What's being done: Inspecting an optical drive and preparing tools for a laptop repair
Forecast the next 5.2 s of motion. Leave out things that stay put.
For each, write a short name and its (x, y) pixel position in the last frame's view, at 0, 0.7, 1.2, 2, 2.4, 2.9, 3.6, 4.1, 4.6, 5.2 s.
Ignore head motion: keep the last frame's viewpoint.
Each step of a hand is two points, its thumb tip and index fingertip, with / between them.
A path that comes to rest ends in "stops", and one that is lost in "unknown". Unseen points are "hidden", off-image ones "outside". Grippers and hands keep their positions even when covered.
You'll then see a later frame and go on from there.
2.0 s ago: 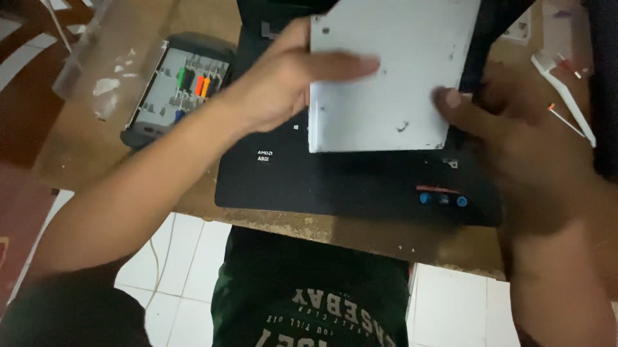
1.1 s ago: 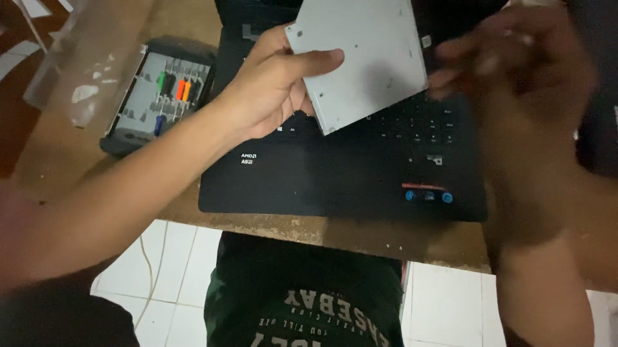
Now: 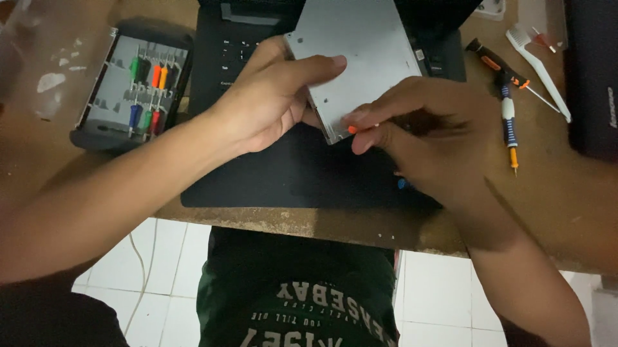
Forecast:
silver optical drive: (355, 63) (354, 64) (354, 65) (348, 65) (349, 63) (344, 65) (344, 67) (343, 73) stops
small orange screwdriver: (359, 128) (361, 131) (358, 133) (360, 120) (357, 116) (353, 112) (354, 119) (356, 116) hidden hidden
left hand: (343, 63)/(345, 71) (341, 60)/(352, 66) (341, 61)/(351, 60) (337, 57)/(342, 59) (335, 59)/(342, 59) (334, 64)/(338, 61) (337, 66)/(342, 60) (337, 69)/(341, 69) stops
right hand: (354, 120)/(358, 123) (350, 132)/(371, 125) (348, 134)/(370, 127) (344, 117)/(369, 128) (367, 97)/(352, 103) (347, 105)/(341, 104) (353, 117)/(346, 107) (362, 101)/(348, 99) (400, 77)/(369, 77) (347, 115)/(341, 129)

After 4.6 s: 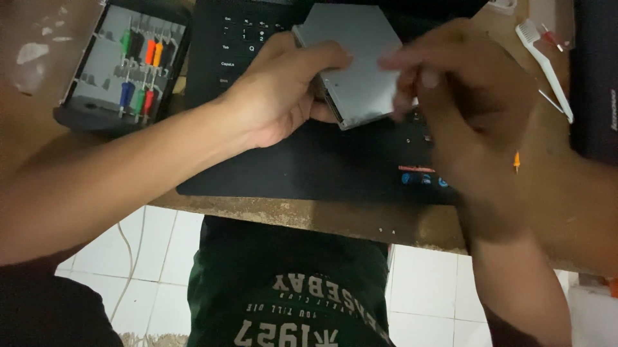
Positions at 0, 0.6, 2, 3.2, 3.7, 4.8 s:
silver optical drive: (353, 62) (354, 62) (354, 67) (308, 88) (311, 85) (319, 91)
small orange screwdriver: hidden hidden hidden (536, 134) (497, 127) hidden
left hand: (348, 56)/(351, 55) (346, 59)/(348, 54) (337, 58)/(322, 67) (294, 86)/(268, 26) (287, 157)/(280, 32) (312, 163)/(355, 16)
right hand: (424, 66)/(387, 65) (358, 106)/(351, 120) (445, 137)/(426, 153) (532, 132)/(509, 113) (495, 126)/(514, 100) (503, 19)/(477, 1)

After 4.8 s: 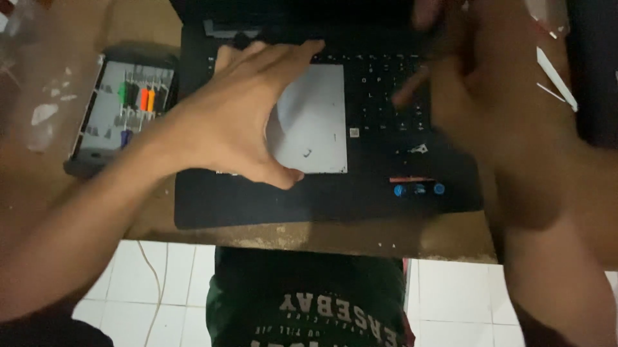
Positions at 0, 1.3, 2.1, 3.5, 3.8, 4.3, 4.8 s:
silver optical drive: (295, 118) (321, 56) (324, 53) (318, 54) (319, 51) (325, 53) (319, 62)
left hand: (298, 186)/(319, 44) (285, 63)/(220, 20) (282, 63)/(289, 28) (267, 39)/(239, 35) (257, 33)/(234, 32) (283, 56)/(249, 28) (278, 48)/(194, 71)
right hand: (456, 31)/(425, 19) (371, 74)/(376, 19) (359, 70)/(352, 55) (371, 70)/(352, 60) (389, 59)/(355, 43) (384, 70)/(357, 49) (368, 76)/(354, 50)

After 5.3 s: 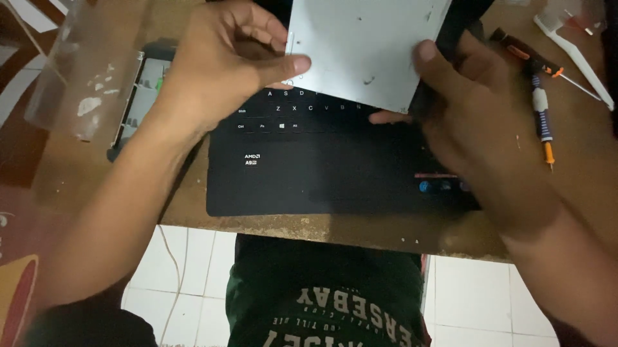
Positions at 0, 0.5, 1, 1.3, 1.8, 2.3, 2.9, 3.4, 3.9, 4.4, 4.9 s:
silver optical drive: (367, 39) (355, 47) (322, 85) (318, 85) (321, 94) (362, 72) (353, 92) (331, 64) (330, 70) (362, 57) (356, 80)
left hand: (309, 64)/(288, 51) (305, 108)/(278, 64) (330, 44)/(303, 17) (314, 31)/(302, 16) (306, 36)/(303, 26) (331, 65)/(340, 44) (334, 68)/(342, 69) (298, 29)/(317, 27) (321, 53)/(321, 64) (236, 38)/outside (334, 86)/(332, 55)
right hand: (420, 49)/(405, 27) (420, 50)/(390, 34) (382, 93)/(353, 92) (382, 94)/(352, 78) (383, 89)/(366, 103) (418, 37)/(417, 79) (402, 59)/(383, 65) (382, 78)/(364, 78) (374, 76)/(362, 84) (438, 30)/outside (403, 56)/(409, 33)

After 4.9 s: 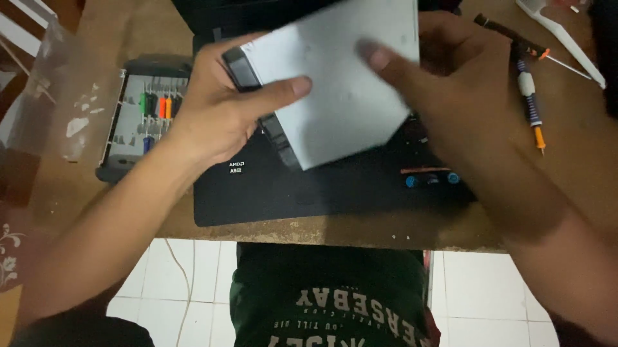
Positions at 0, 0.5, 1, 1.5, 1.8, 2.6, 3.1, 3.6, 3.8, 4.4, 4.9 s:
silver optical drive: (328, 82) (333, 78) (341, 61) (324, 75) (316, 83) (334, 75) (332, 78) (332, 63) (332, 66) (334, 77) (329, 77)
left hand: (307, 90)/(303, 59) (310, 91)/(297, 81) (315, 99)/(315, 53) (295, 102)/(299, 57) (285, 103)/(286, 68) (300, 96)/(303, 49) (306, 88)/(297, 56) (307, 98)/(319, 82) (307, 94)/(319, 60) (304, 80)/(318, 83) (285, 87)/(329, 70)
right hand: (371, 55)/(378, 30) (383, 52)/(383, 31) (387, 58)/(454, 14) (365, 86)/(452, 40) (351, 111)/(427, 63) (367, 66)/(383, 27) (376, 52)/(370, 31) (357, 65)/(370, 3) (347, 71)/outside (370, 69)/(363, 30) (376, 66)/(339, 37)

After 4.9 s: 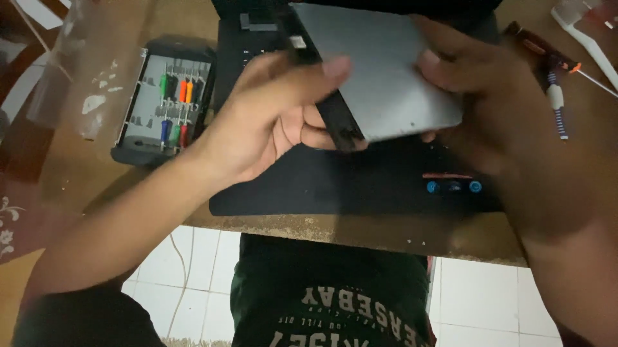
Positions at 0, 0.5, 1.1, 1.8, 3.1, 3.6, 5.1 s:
silver optical drive: (372, 72) (370, 78) (384, 65) (392, 46) (414, 60) (394, 70) (386, 68)
left hand: (336, 78)/(373, 66) (359, 104)/(358, 125) (349, 118)/(366, 74) (343, 71)/(354, 43) (312, 25)/(334, 21) (304, 23)/(287, 49) (342, 77)/(312, 91)
right hand: (424, 65)/(381, 32) (427, 65)/(388, 14) (449, 50)/outside (403, 55)/outside (447, 50)/outside (425, 55)/outside (427, 46)/(419, 26)

